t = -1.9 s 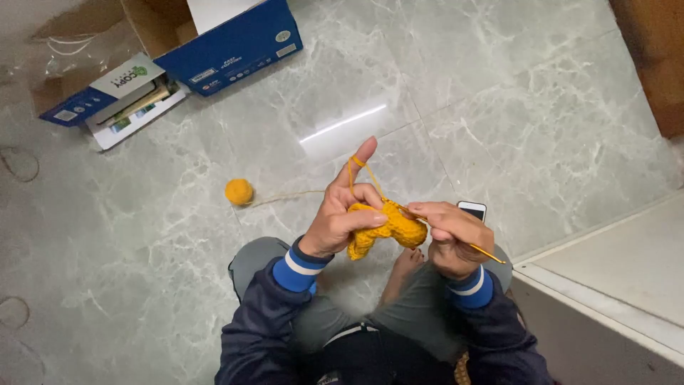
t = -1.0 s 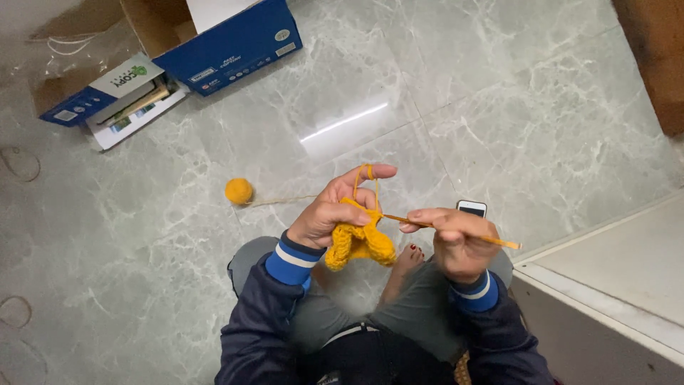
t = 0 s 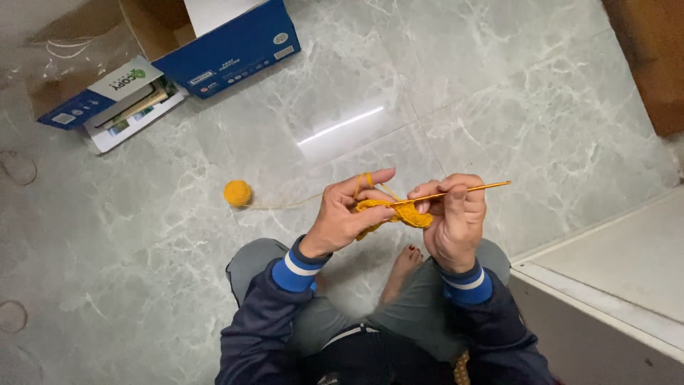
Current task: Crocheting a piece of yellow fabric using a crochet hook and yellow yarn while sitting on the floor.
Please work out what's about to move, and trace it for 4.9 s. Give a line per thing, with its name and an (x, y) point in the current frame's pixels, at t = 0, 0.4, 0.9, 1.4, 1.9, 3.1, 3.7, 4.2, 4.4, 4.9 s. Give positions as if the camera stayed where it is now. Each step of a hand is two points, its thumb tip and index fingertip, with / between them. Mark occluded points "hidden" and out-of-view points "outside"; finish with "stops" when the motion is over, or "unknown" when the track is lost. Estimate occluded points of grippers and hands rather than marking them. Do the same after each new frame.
yellow crocheted fabric piece: (395, 213) (393, 214) (392, 214) (393, 208) (384, 218) (371, 187) (368, 189) (368, 183) (375, 180) (373, 186)
gold crochet hook: (449, 194) (451, 192) (455, 196) (425, 213) (432, 228) (401, 150) (396, 152) (395, 142) (402, 138) (400, 140)
left hand: (391, 216)/(388, 172) (387, 215)/(387, 175) (386, 212)/(387, 175) (390, 197)/(389, 171) (393, 209)/(388, 163) (355, 169)/(357, 156) (355, 170)/(356, 157) (355, 159)/(354, 150) (362, 155)/(360, 147) (356, 169)/(355, 154)
right hand: (464, 188)/(448, 191) (469, 187)/(452, 189) (466, 192)/(450, 193) (418, 225)/(403, 209) (418, 233)/(416, 211) outside/(391, 383) outside outside outside outside

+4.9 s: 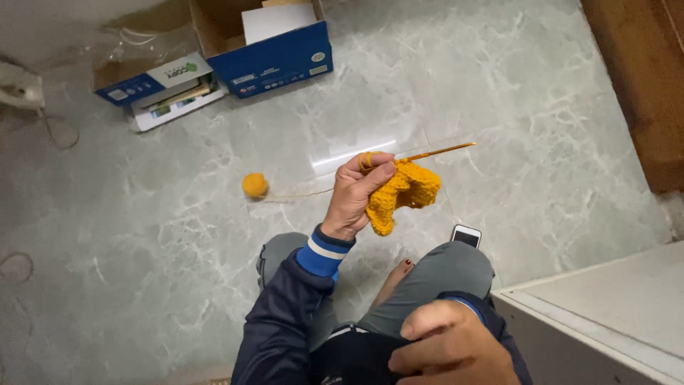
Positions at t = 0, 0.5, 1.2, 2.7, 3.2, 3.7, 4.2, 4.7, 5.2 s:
yellow crocheted fabric piece: (401, 189) (409, 174) (392, 169) (387, 172) (389, 172) (387, 173) (391, 197) (412, 203) (405, 204)
gold crochet hook: (433, 153) (445, 121) (420, 124) (414, 131) (417, 133) (415, 133) (436, 179) (450, 176) (438, 176)
left hand: (389, 172)/(390, 158) (388, 147)/(389, 134) (373, 146)/(372, 135) (372, 147)/(371, 138) (374, 147)/(373, 138) (371, 148)/(370, 140) (400, 181)/(396, 166) (405, 183)/(401, 176) (404, 203)/(408, 135)
right hand: (405, 381)/outside outside outside unknown

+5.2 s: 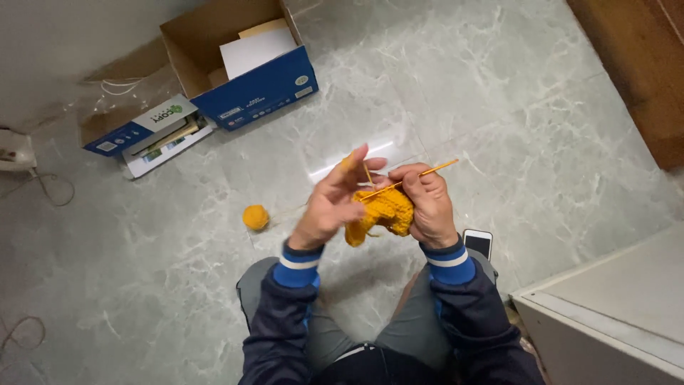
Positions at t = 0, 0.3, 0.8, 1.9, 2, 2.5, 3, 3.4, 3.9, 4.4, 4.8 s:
yellow crocheted fabric piece: (382, 213) (376, 202) (371, 201) (393, 211) (391, 212) (375, 215) (368, 214) (370, 221) (360, 234) (377, 211) (388, 209)
gold crochet hook: (409, 180) (402, 190) (416, 193) (430, 178) (427, 179) (402, 207) (429, 199) (425, 212) (429, 206) (414, 205) (431, 186)
left hand: (371, 214)/(364, 146) (378, 190)/(335, 145) (368, 196)/(346, 151) (364, 194)/(344, 208) (348, 194)/(340, 210) (383, 203)/(344, 148) (366, 205)/(355, 155) (368, 215)/(361, 159) (355, 218)/(366, 168) (380, 202)/(367, 163) (376, 206)/(369, 170)
right hand: (411, 172)/(396, 176) (392, 185)/(386, 175) (412, 190)/(397, 180) (438, 167)/(424, 177) (433, 169)/(419, 179) (380, 204)/(383, 191) (429, 197)/(412, 192) (419, 209)/(408, 202) (430, 206)/(414, 204) (398, 199)/(396, 184) (442, 181)/(423, 186)

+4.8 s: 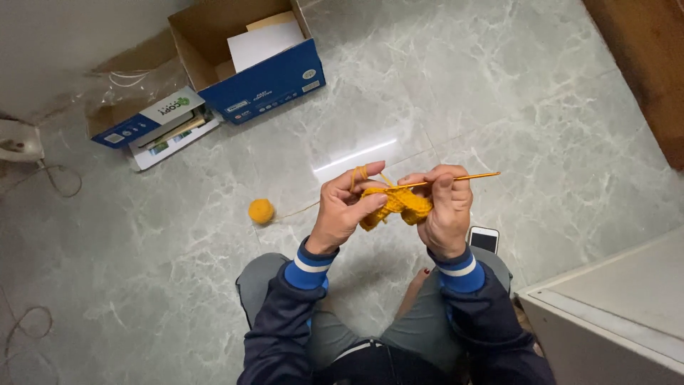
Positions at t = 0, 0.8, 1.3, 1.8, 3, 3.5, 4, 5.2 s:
yellow crocheted fabric piece: (397, 203) (391, 202) (381, 207) (390, 206) (386, 206) (391, 210) (387, 219) (370, 230)
gold crochet hook: (441, 181) (434, 198) (417, 205) (437, 195) (411, 207) (451, 200) (415, 211) (438, 226)
small yellow yarn ball: (261, 211) (261, 211) (261, 211) (261, 211) (258, 197) (271, 187) stops
left hand: (384, 200)/(378, 163) (385, 195)/(382, 167) (385, 192)/(378, 157) (386, 193)/(379, 175) (395, 204)/(355, 148) (381, 202)/(368, 152) (400, 207)/(381, 158) (370, 209)/(379, 175)
right hand: (453, 175)/(433, 180) (421, 188)/(408, 198) (399, 202)/(395, 186) (435, 191)/(423, 190) (394, 201)/(395, 193) (451, 194)/(434, 196) (392, 206)/(397, 196) (428, 224)/(415, 214)

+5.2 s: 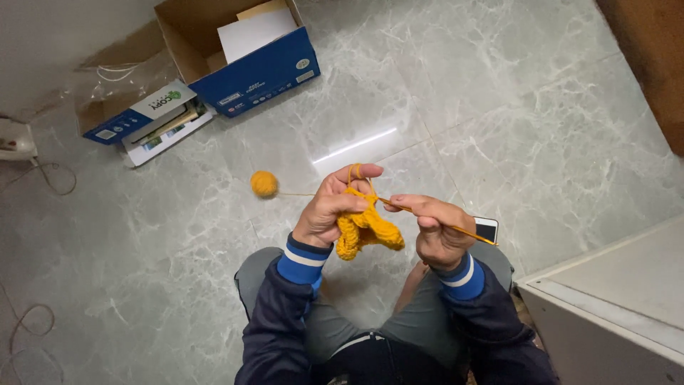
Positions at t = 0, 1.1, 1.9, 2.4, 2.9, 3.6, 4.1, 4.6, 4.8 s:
yellow crocheted fabric piece: (367, 226) (415, 204) (383, 203) (394, 208) (400, 211) (396, 207) (382, 219) (392, 208) (390, 210)
gold crochet hook: (436, 221) (473, 196) (416, 216) (425, 205) (454, 191) (444, 206) (423, 213) (449, 197) (424, 208)
left hand: (367, 204)/(375, 169) (345, 184)/(344, 204) (394, 205)/(337, 133) (397, 208)/(360, 143) (387, 207)/(366, 145) (388, 204)/(374, 149) (389, 203)/(373, 145) (384, 199)/(368, 151) (398, 206)/(374, 152)
right hand: (426, 220)/(412, 209) (477, 193)/(462, 186) (393, 206)/(394, 195) (409, 199)/(405, 188) (465, 190)/(447, 190) (426, 202)/(420, 200) (405, 212)/(400, 196) (447, 195)/(430, 196) (407, 201)/(403, 192)

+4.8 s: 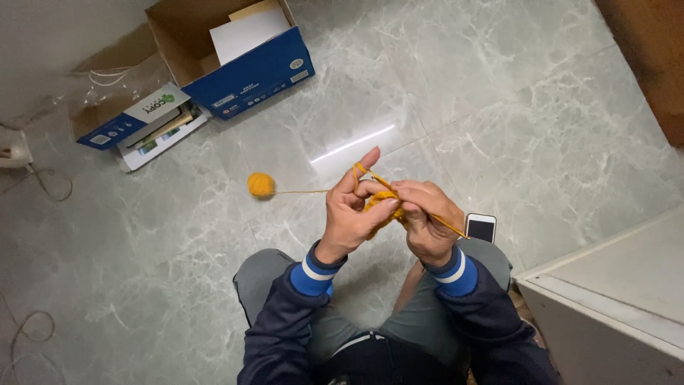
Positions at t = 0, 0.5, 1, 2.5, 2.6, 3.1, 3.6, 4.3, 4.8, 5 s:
yellow crocheted fabric piece: (387, 210) (385, 207) (381, 211) (387, 203) (386, 204) (381, 217) (379, 222) (383, 218) (378, 220) (376, 227)
gold crochet hook: (420, 207) (429, 211) (448, 196) (432, 205) (434, 206) (444, 208) (440, 210) (443, 210) (431, 231) (438, 219)
left hand: (395, 205)/(370, 151) (384, 204)/(368, 150) (375, 198)/(373, 169) (380, 198)/(367, 155) (377, 198)/(368, 158) (376, 211)/(376, 169) (364, 205)/(367, 170) (369, 208)/(366, 162) (365, 209)/(365, 156) (357, 208)/(365, 166)
right hand: (403, 201)/(399, 192) (413, 209)/(405, 194) (451, 195)/(432, 195) (421, 204)/(412, 190) (425, 204)/(415, 190) (441, 206)/(428, 201) (436, 208)/(422, 204) (436, 209)/(423, 202) (403, 221)/(401, 209) (427, 219)/(413, 209)

